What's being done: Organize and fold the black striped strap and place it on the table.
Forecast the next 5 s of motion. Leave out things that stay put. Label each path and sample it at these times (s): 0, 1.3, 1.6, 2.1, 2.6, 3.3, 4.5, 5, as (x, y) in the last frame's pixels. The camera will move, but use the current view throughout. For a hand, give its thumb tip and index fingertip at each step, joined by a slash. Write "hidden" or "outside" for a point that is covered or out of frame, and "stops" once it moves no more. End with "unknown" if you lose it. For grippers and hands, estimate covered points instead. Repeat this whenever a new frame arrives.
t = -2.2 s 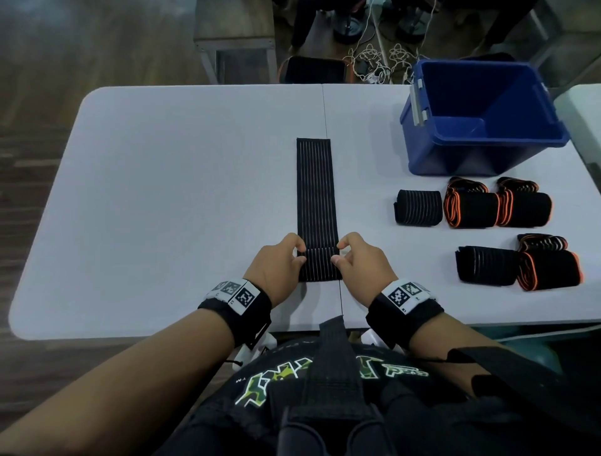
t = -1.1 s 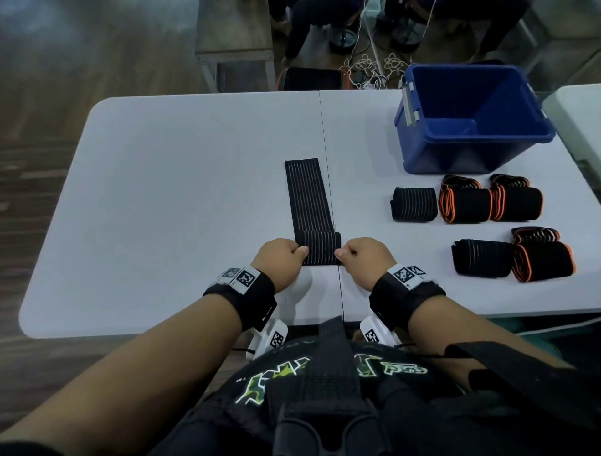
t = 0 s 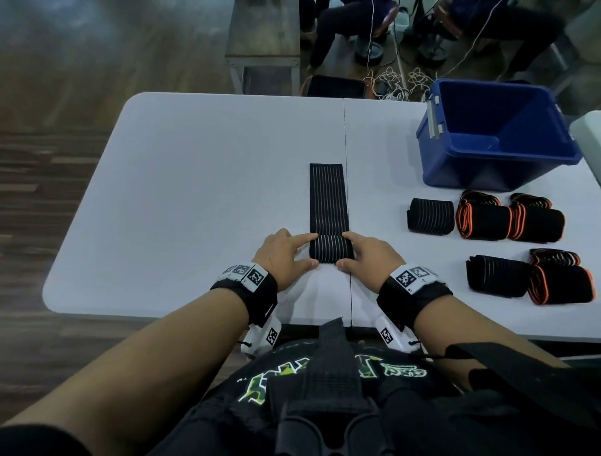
black striped strap: (330, 216) (332, 228) (333, 227) (337, 226) (331, 233) (335, 244) (426, 286) (436, 268)
left hand: (318, 258)/(315, 232) (322, 237)/(309, 231) (326, 232)/(315, 238) (321, 232)/(312, 247) (323, 242)/(302, 248) (324, 262)/(330, 222) (407, 280)/(406, 283) (421, 257)/(417, 260)
right hand: (338, 262)/(343, 234) (340, 238)/(355, 231) (334, 238)/(344, 241) (342, 234)/(357, 253) (338, 238)/(357, 251) (329, 264)/(341, 235) (452, 296)/(458, 293) (500, 297)/(498, 275)

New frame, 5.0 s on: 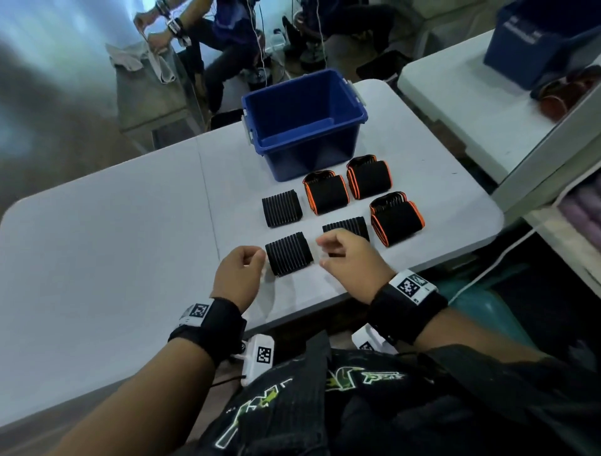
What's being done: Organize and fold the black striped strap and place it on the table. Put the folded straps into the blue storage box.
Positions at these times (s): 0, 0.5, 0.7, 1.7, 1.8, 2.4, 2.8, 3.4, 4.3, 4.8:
black strap with orange trim: (397, 220) (397, 220) (391, 222) (323, 110) (309, 117) (282, 147) (288, 160) (284, 156) stops
blue storage box: (304, 123) (304, 123) (304, 123) (290, 125) (293, 124) (297, 118) (298, 116) (298, 115) (296, 120) (297, 121)
left hand: (260, 250)/(263, 254) (252, 165)/(249, 152) (250, 144)/(254, 135) (259, 148)/(262, 140) (260, 149)/(262, 140) (258, 149)/(260, 137) (259, 148)/(260, 135) (258, 147)/(258, 130) (258, 144)/(249, 126) (259, 147)/(253, 128)
right hand: (321, 259)/(316, 240) (406, 229)/(405, 194) (396, 231)/(394, 196) (340, 112)/(328, 82) (318, 109)/(306, 93) (287, 136)/(285, 136) (294, 150)/(291, 153) (286, 157)/(289, 148) (374, 169)/(360, 146) (373, 184)/(356, 169)

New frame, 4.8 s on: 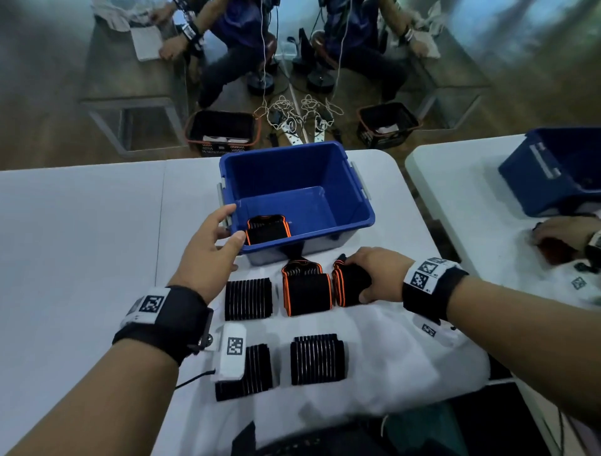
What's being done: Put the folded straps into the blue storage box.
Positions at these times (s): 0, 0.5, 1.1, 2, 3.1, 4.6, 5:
black strap with orange trim: (353, 282) (342, 252) (259, 191) (254, 192) (261, 192) stops
black strap with orange trim: (306, 290) (306, 290) (306, 290) (306, 290) (301, 290) (265, 215) (313, 248)
blue storage box: (294, 200) (292, 199) (287, 197) (282, 193) (290, 200) (294, 203) (296, 205)
right hand: (363, 300)/(347, 269) (352, 278)/(344, 244) (268, 202)/(268, 185) (248, 197)/(256, 183) (307, 307)/(295, 275) (265, 227)/(260, 206) (261, 199)/(260, 164)

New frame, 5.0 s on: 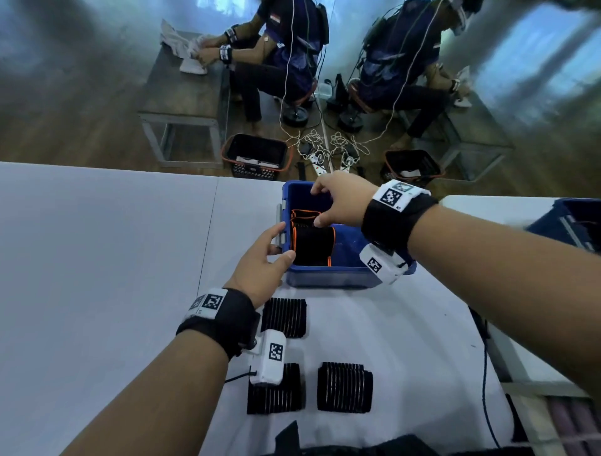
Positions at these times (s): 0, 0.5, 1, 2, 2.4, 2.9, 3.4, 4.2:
black striped strap: (345, 387) (344, 387) (344, 392) (409, 275) (387, 296) (383, 299) stops
blue storage box: (345, 236) (346, 237) (351, 241) (394, 275) stops
left hand: (292, 248)/(286, 220) (288, 251)/(284, 224) (292, 250)/(290, 223) (329, 279)/(332, 248) (328, 278)/(329, 248) (328, 277)/(329, 247) (329, 276)/(331, 247) (286, 332)/(291, 309)
right hand: (313, 226)/(314, 195) (352, 398)/(345, 362) (353, 410)/(353, 375) (425, 287)/(414, 271) (408, 298)/(396, 290) (394, 304)/(389, 295) (437, 262)/(440, 251) (457, 316)/(457, 297)

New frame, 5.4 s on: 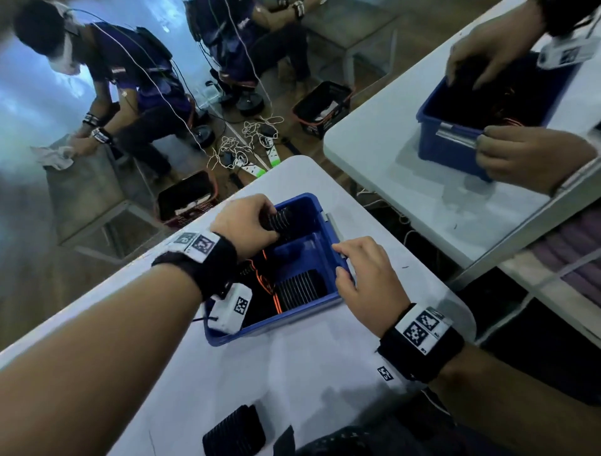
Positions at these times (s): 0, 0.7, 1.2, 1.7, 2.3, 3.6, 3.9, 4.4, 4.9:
black striped strap: (234, 433) (234, 433) (234, 433) (234, 433) (248, 444) (252, 274) (256, 274) (251, 282) (251, 282)
black striped strap: (278, 220) (295, 259) (292, 257) (248, 272) (248, 272) hidden hidden hidden hidden
blue storage box: (274, 270) (276, 270) (275, 271) (235, 280) (227, 284) (231, 287) (230, 287) (225, 291) (223, 307)
left hand: (274, 232)/(272, 215) (284, 254)/(281, 253) (290, 247)/(287, 236) (216, 411)/(215, 397) outside/(232, 440) (236, 272)/(244, 267) (236, 266)/(248, 257) (172, 304)/(165, 280) (168, 352)/(141, 319)
right hand: (341, 269)/(335, 247) (342, 270)/(333, 249) (341, 269)/(331, 248) (306, 270)/(294, 252) (298, 272)/(283, 254) (294, 274)/(281, 254) (293, 274)/(281, 254) (295, 272)/(282, 246) (289, 284)/(276, 258)

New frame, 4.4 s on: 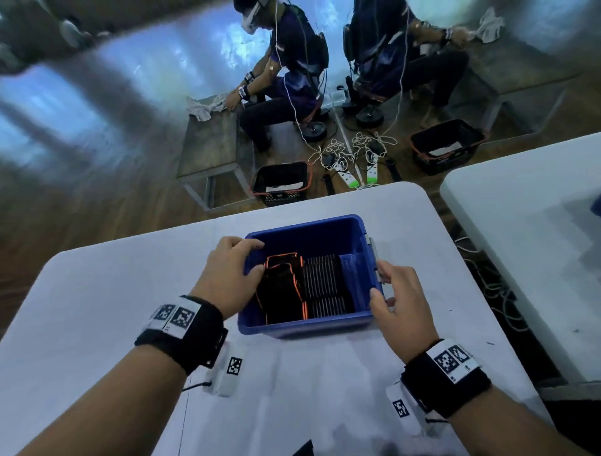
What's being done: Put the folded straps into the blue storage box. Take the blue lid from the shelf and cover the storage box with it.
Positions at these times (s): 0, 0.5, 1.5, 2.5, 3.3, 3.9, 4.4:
blue storage box: (308, 276) (291, 295) (297, 320) stops
left hand: (264, 266)/(265, 244) (241, 302)/(233, 265) unknown
right hand: (377, 291)/(375, 262) (366, 299)/(364, 270) unknown

